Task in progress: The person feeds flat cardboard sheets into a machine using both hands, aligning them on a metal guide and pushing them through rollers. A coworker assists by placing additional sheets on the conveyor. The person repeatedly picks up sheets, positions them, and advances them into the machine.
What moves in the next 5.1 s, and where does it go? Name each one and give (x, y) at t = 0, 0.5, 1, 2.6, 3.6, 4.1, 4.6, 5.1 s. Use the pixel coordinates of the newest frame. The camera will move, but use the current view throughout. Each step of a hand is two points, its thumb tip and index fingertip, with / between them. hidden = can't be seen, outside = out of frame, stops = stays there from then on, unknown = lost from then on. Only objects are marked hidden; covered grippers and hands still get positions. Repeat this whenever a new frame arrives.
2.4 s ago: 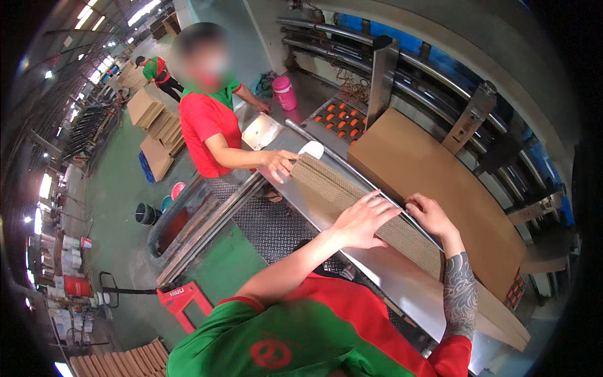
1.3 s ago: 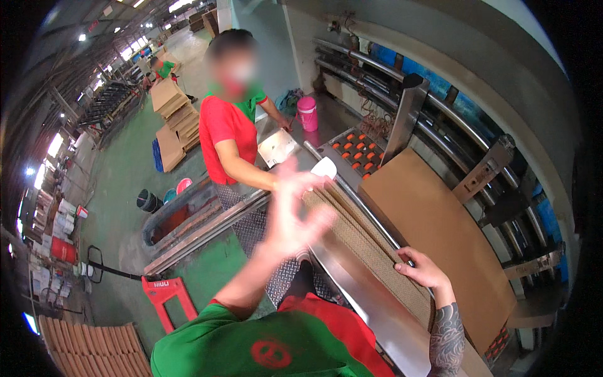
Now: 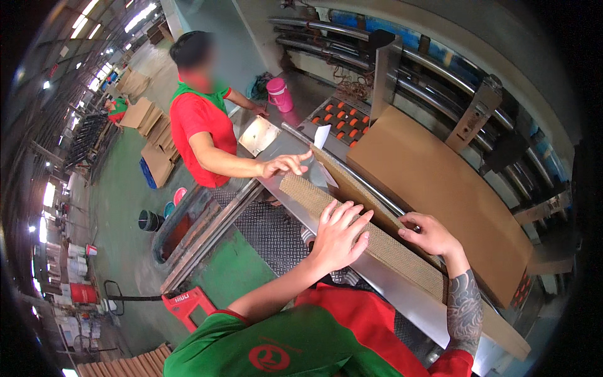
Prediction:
bundle of brown cardboard sheets: (416, 271) (417, 268) (419, 268) (405, 260) (406, 267) (395, 264) (404, 265) (395, 254)
left hand: (366, 235)/(370, 212) (366, 230)/(370, 213) (363, 229)/(367, 212) (367, 226)/(368, 212) (379, 215)/(375, 196) (380, 212)/(370, 210) (328, 180)/(322, 163) (288, 149)/(319, 153)
right hand: (399, 233)/(400, 223) (396, 234)/(396, 223) (398, 228)/(399, 219) (396, 232)/(396, 224) (392, 235)/(394, 226) (376, 252)/(395, 220) (379, 255)/(395, 229) (385, 254)/(399, 226)

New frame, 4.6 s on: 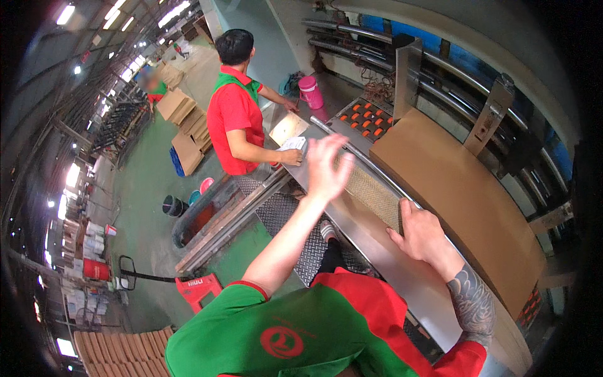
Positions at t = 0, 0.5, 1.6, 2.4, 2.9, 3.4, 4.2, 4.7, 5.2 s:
bundle of brown cardboard sheets: (415, 245) (407, 235) (397, 210) (398, 212) (396, 209) (392, 206) (406, 218) (399, 214) (405, 216)
left hand: (347, 158)/(343, 142) (315, 132)/(342, 140) (334, 141)/(349, 136) (332, 141)/(351, 145) (337, 137)/(362, 140) (339, 151)/(365, 157) (342, 151)/(356, 155) (338, 128)/(363, 125) (350, 117)/(372, 118)
right hand: (391, 232)/(408, 208) (397, 233)/(411, 206) (398, 230)/(423, 194) (397, 234)/(422, 201) (399, 239)/(430, 209) (403, 240)/(431, 216) (398, 234)/(431, 215) (399, 238)/(429, 221) (402, 236)/(432, 222)

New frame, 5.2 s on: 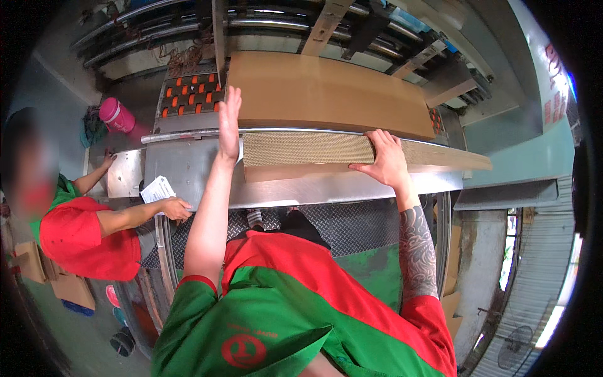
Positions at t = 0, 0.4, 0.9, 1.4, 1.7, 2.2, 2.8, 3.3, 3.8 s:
bundle of brown cardboard sheets: (351, 152) (350, 147) (358, 144) (366, 145) (379, 148) (376, 150) (382, 148) stops
left hand: (212, 102)/(229, 86) (209, 127)/(226, 96) (238, 130)/(244, 120) (219, 128)/(227, 120) (204, 135)/(211, 126) (209, 118)/(198, 112) (307, 107)/(293, 119) stops
right hand: (353, 166)/(367, 137) (354, 163)/(367, 134) (348, 157)/(363, 129) (395, 110)/(396, 91) (393, 81)/(391, 68) (362, 108)/(354, 96) (358, 111)/(350, 98) (362, 116)/(352, 104) (363, 117)/(353, 106)

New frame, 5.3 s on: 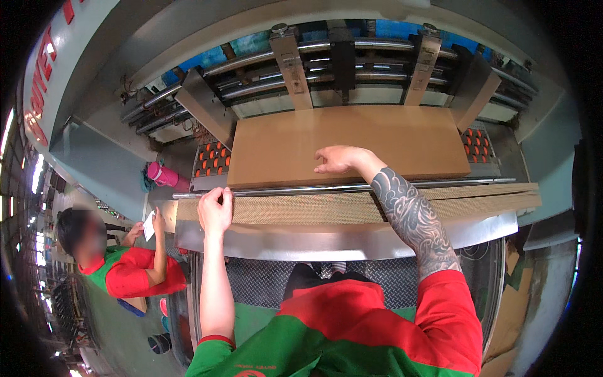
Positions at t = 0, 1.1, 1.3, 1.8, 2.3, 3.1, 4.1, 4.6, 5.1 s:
bundle of brown cardboard sheets: (341, 213) (352, 210) (355, 209) (358, 209) (357, 209) (337, 206) (317, 191) (311, 194) (311, 196)
left hand: (227, 188)/(226, 197) (228, 187)/(229, 192) (227, 188)/(229, 192) (226, 188)/(228, 193) (225, 188)/(228, 193) (237, 186)/(236, 184) (236, 175)/(237, 180) (234, 180)/(235, 184) (233, 181)/(235, 189)
right hand: (315, 172)/(316, 156) (316, 178)/(316, 163) (315, 179)/(314, 163) (313, 177)/(313, 160) (312, 177)/(312, 160) (320, 172)/(324, 158) (329, 162)/(325, 150) (327, 165)/(325, 153) (328, 167)/(327, 155)

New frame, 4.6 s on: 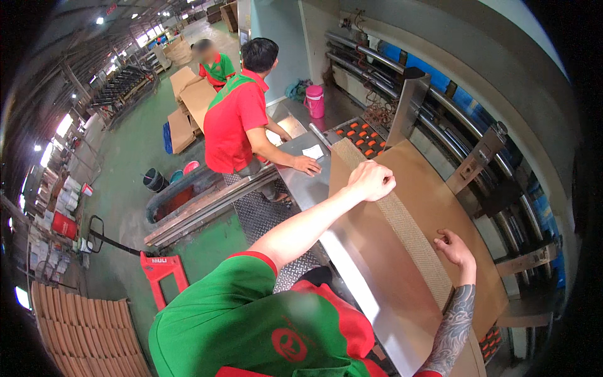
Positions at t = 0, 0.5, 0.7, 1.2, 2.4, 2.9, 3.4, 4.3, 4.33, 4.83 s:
bundle of brown cardboard sheets: (410, 247) (409, 248) (408, 248) (411, 248) (412, 253) (414, 255) (417, 253) (407, 232) (409, 234) (408, 241)
left hand: (390, 180)/(385, 182) (390, 180)/(382, 184) (390, 181)/(385, 184) (391, 180)/(386, 183) (392, 179)/(385, 182) (393, 179)/(386, 181) (393, 180)/(388, 183) (409, 184)/(400, 190) (409, 183)/(402, 188) (338, 140)/(358, 143)
right hand: (434, 242)/(439, 233) (434, 244)/(439, 236) (434, 244)/(438, 236) (435, 243)/(440, 234) (436, 241)/(441, 232) (436, 241)/(442, 231) (437, 244)/(441, 235) (447, 259)/(447, 267) (449, 261)/(448, 269) (453, 268)/(449, 270)

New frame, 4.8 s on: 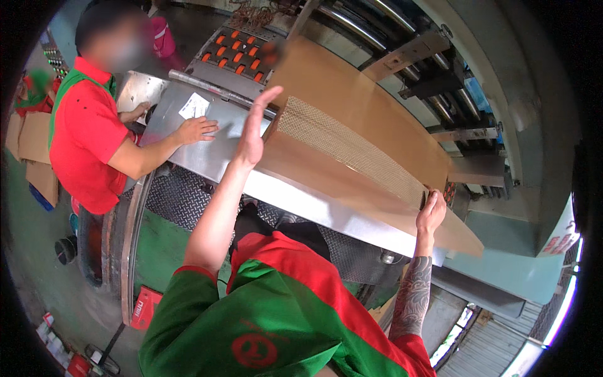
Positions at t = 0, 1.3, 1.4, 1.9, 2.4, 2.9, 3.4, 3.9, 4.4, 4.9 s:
bundle of brown cardboard sheets: (372, 170) (365, 204) (364, 207) (365, 211) (385, 222) (363, 256) (367, 175) (366, 169) (368, 157) (378, 126)
left hand: (258, 104)/(282, 89) (246, 161)/(271, 149) (246, 160)/(259, 150) (241, 163)/(249, 152) (214, 128)/(219, 122) (238, 136)/(245, 129) (198, 127)/(212, 124) (219, 152)/(222, 163) (229, 156)/(233, 158) (247, 83)/(250, 90)
right hand: (434, 193)/(426, 189) (432, 218)/(423, 213) (430, 217)/(422, 212) (420, 217)/(417, 213) (448, 260)/(456, 258) (403, 233)/(396, 216) (402, 235)/(391, 226) (409, 227)/(392, 225) (412, 215)/(396, 212) (415, 179)/(403, 174)

